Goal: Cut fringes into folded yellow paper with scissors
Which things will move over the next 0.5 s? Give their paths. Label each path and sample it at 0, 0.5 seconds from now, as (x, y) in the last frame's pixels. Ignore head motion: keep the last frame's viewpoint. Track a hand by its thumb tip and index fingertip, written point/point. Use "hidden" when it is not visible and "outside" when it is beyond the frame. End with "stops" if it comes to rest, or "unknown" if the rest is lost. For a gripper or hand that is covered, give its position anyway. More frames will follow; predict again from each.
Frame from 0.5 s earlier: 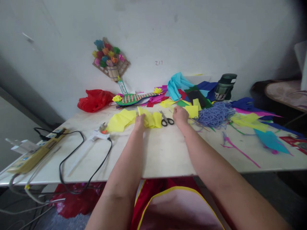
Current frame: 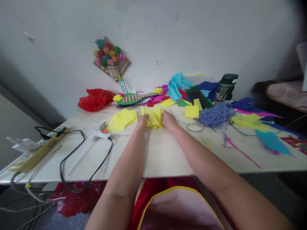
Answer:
yellow paper strip: (161, 112) (168, 111)
right hand: (163, 117)/(161, 115) (176, 114)/(175, 112)

